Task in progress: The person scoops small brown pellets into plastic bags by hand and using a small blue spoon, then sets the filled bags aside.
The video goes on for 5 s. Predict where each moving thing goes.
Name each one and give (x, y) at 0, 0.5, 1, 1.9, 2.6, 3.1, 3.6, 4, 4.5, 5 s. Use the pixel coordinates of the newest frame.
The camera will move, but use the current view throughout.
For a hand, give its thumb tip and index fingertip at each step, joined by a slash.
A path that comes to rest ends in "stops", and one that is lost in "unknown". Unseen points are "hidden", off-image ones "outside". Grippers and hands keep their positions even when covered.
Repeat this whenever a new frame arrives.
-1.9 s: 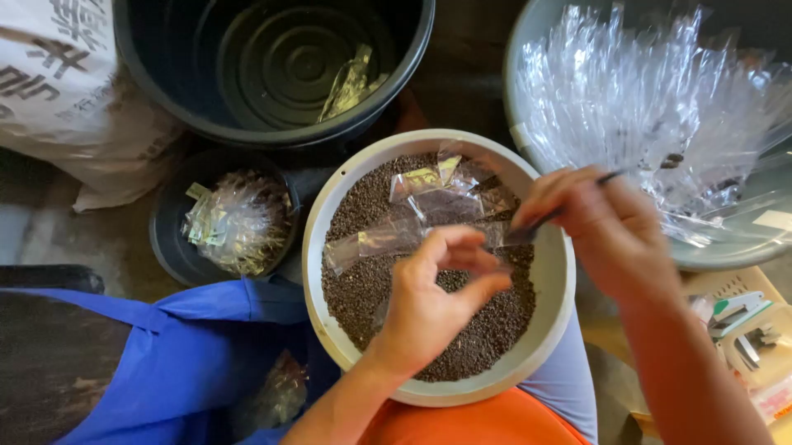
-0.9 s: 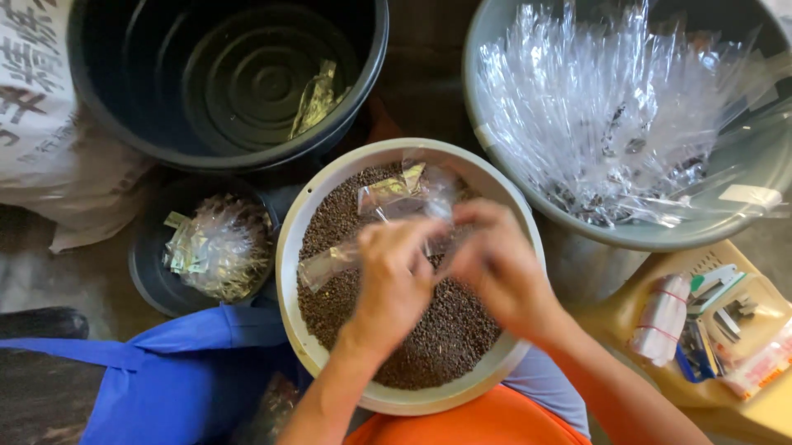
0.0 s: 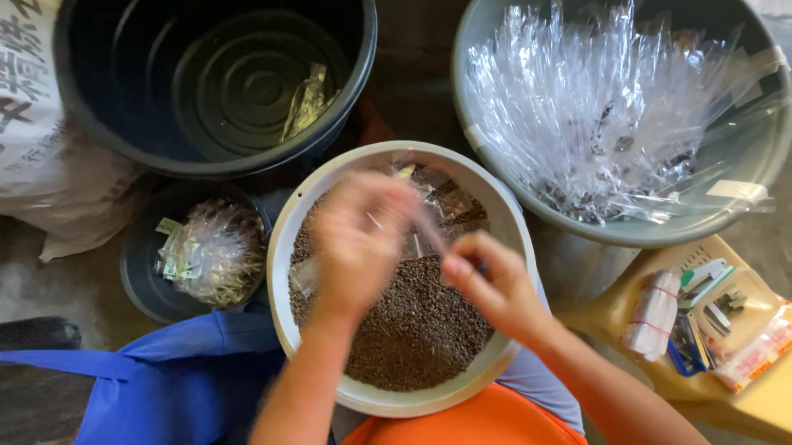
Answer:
small blue spoon: hidden hidden hidden hidden (453, 330) (462, 264) hidden hidden hidden (461, 225)
narrow clear plastic bag: (427, 229) (611, 148) hidden hidden hidden hidden hidden hidden hidden hidden
narrow clear plastic bag: (427, 244) (406, 252) (412, 262) (433, 304) (412, 270) (424, 252) (428, 236) (605, 149) hidden hidden
narrow clear plastic bag: (404, 216) (404, 216) (404, 216) (404, 216) (404, 216) (404, 216) (397, 218) (391, 219) (401, 240) (419, 281)
left hand: (415, 194)/(413, 197) (474, 255)/(492, 239) (456, 280)/(462, 274) (448, 238)/(427, 218) (396, 211)/(409, 201) (421, 238)/(426, 228) (425, 219)/(426, 222) (464, 203)/(464, 199) (450, 232)/(463, 215) (429, 294)/(404, 291)
right hand: (446, 262)/(444, 260) (588, 174)/(602, 160) (427, 285)/(424, 279) (459, 269)/(456, 252) (447, 301)/(422, 311) (426, 283)/(433, 272) (446, 269)/(443, 261) (594, 175)/(599, 177) (448, 245)/(436, 232) (455, 215)/(453, 236)

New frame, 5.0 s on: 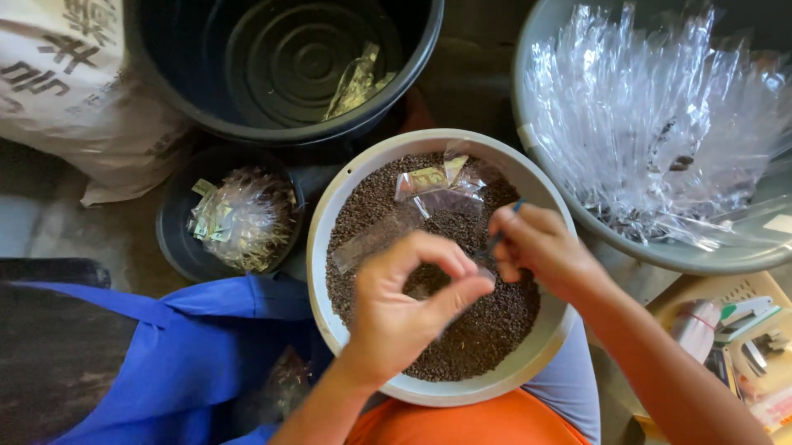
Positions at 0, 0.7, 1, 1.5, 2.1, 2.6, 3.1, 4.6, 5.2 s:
small blue spoon: (505, 222) (508, 218) (509, 216) (563, 219) hidden hidden (526, 235) hidden hidden
narrow clear plastic bag: (483, 269) (530, 217) (471, 266) (512, 295) (491, 255) (475, 225) (483, 242) (658, 189) hidden
narrow clear plastic bag: (428, 179) (428, 179) (428, 179) (428, 179) (428, 179) (428, 179) (428, 179) (433, 188) (450, 265)
left hand: (488, 285)/(464, 277) (527, 216)/(511, 206) (488, 226)/(459, 225) (521, 273)/(514, 266) (531, 219)/(515, 210) (437, 182)/(440, 184) (475, 231)/(484, 233) (483, 223)/(486, 219) (455, 330)/(398, 312)
right hand: (501, 211)/(494, 232) (470, 257)/(460, 235) (512, 200)/(511, 212) (577, 186)/(557, 210) (482, 259)/(471, 226) (540, 271)/(525, 275) (493, 225)/(496, 224) (680, 171)/(646, 178) (470, 242)/(482, 254)

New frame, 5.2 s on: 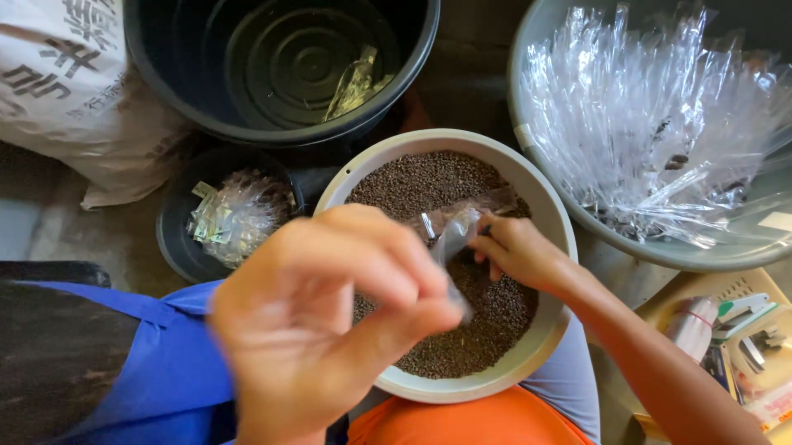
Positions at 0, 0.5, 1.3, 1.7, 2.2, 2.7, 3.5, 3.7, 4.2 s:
small blue spoon: hidden (541, 234) hidden hidden (534, 270) (514, 241) (491, 207) (483, 220) (594, 186)
narrow clear plastic bag: hidden (511, 271) (524, 204) (513, 199) (506, 289) (504, 148) hidden hidden hidden
narrow clear plastic bag: (433, 224) (433, 224) (433, 224) (433, 224) (433, 224) (433, 224) (505, 251) (436, 259) (512, 246)
left hand: (455, 314)/(400, 296) (521, 292)/(500, 259) (474, 212)/(468, 206) (489, 246)/(509, 246) (494, 250)/(486, 246) (460, 107)/(457, 100) (513, 266)/(484, 256) (486, 271)/(399, 234) (518, 261)/(503, 223)
right hand: (470, 240)/(482, 252) (545, 210)/(527, 236) (574, 202)/(562, 222) (504, 213)/(492, 224) (505, 276)/(501, 306) (561, 233)/(560, 239) (476, 228)/(470, 217) (467, 229)/(468, 236) (619, 171)/(591, 173)

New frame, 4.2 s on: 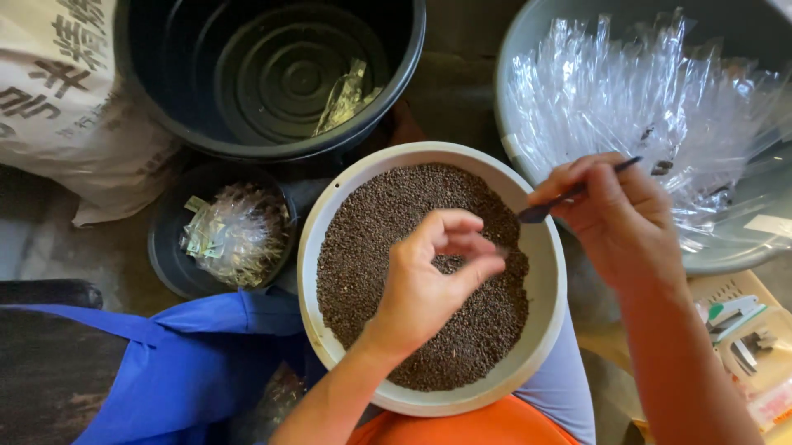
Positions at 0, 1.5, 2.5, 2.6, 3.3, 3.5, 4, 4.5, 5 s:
small blue spoon: (574, 192) (494, 227) hidden hidden hidden hidden hidden (465, 219) (465, 219)
narrow clear plastic bag: (495, 253) (460, 229) (540, 104) (653, 111) hidden hidden hidden hidden hidden
orange-printed plastic wrapper: (771, 403) (771, 403) (771, 403) (771, 403) (771, 403) (771, 403) (771, 403) (747, 370) outside
folded stack of clear bags: hidden hidden hidden hidden hidden hidden hidden (783, 369) outside
left hand: (501, 267)/(485, 230) (454, 211)/(462, 202) (429, 137)/(422, 113) (459, 172)/(440, 125) (500, 218)/(481, 179) (502, 229)/(485, 186) (475, 219)/(462, 184) (444, 251)/(444, 234) (479, 260)/(482, 242)
right hand: (599, 176)/(571, 179) (467, 228)/(470, 219) (612, 166)/(612, 158) (656, 144)/(655, 146) (586, 99)/(623, 85) (556, 129)/(585, 110) (538, 194)/(547, 141) (727, 366)/(791, 382) outside

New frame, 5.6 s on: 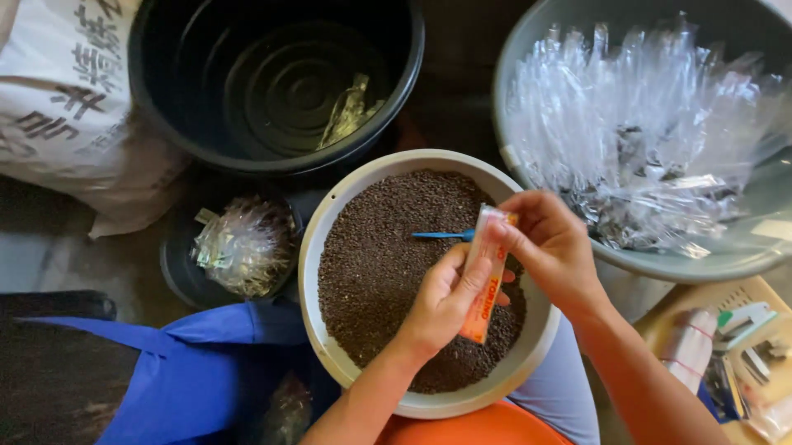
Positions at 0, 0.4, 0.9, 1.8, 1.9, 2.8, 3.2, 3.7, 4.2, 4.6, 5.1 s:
orange-printed plastic wrapper: (485, 274) (449, 287) (468, 214) (476, 212) (487, 269) (410, 326) (388, 342) (358, 370) (246, 389) (308, 392) hidden
folded stack of clear bags: (485, 274) (458, 289) (443, 224) (406, 241) (375, 261) (375, 261) (375, 261) (375, 261) (375, 261) (375, 261) (379, 256)
left hand: (484, 261)/(496, 253) (468, 210)/(490, 210) (433, 235)/(431, 238) (435, 277)/(398, 213) (506, 299)/(467, 220) (434, 314)/(425, 286) (414, 319)/(416, 303) (376, 334)/(377, 334) (303, 348)/(300, 348) (320, 382)/(296, 372) (330, 272)/(338, 262)
right hand: (492, 230)/(501, 204) (472, 220)/(472, 222) (538, 196)/(557, 194) (565, 218)/(569, 224) (500, 269)/(507, 261) (443, 302)/(439, 295) (439, 295)/(439, 281) (404, 352)/(398, 349) (387, 312)/(376, 303) (483, 270)/(476, 258) (462, 244)/(448, 224)

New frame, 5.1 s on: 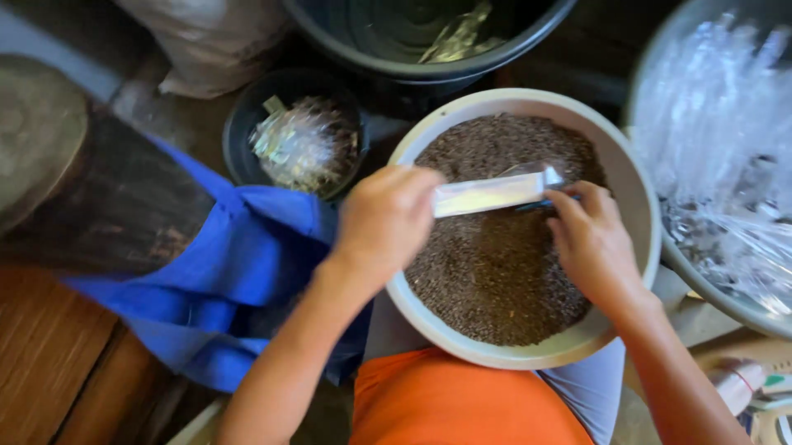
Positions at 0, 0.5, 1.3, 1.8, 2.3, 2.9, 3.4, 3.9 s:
folded stack of clear bags: (485, 194) (534, 185) (562, 187) (549, 196) (551, 194) (557, 200) (547, 197) (565, 209)
left hand: (426, 191)/(440, 183) (519, 211)/(529, 173) (550, 229)/(550, 184) (566, 234)/(551, 185) (550, 217)/(544, 179) (537, 204)/(533, 178) (520, 211)/(522, 181) (582, 218)/(564, 209)
right hand: (554, 222)/(549, 196) (561, 235)/(606, 172) (589, 210)/(577, 190) (568, 214)/(563, 198) (557, 220)/(553, 201) (623, 237)/(653, 167) (633, 232)/(668, 163) (622, 157)/(615, 150)

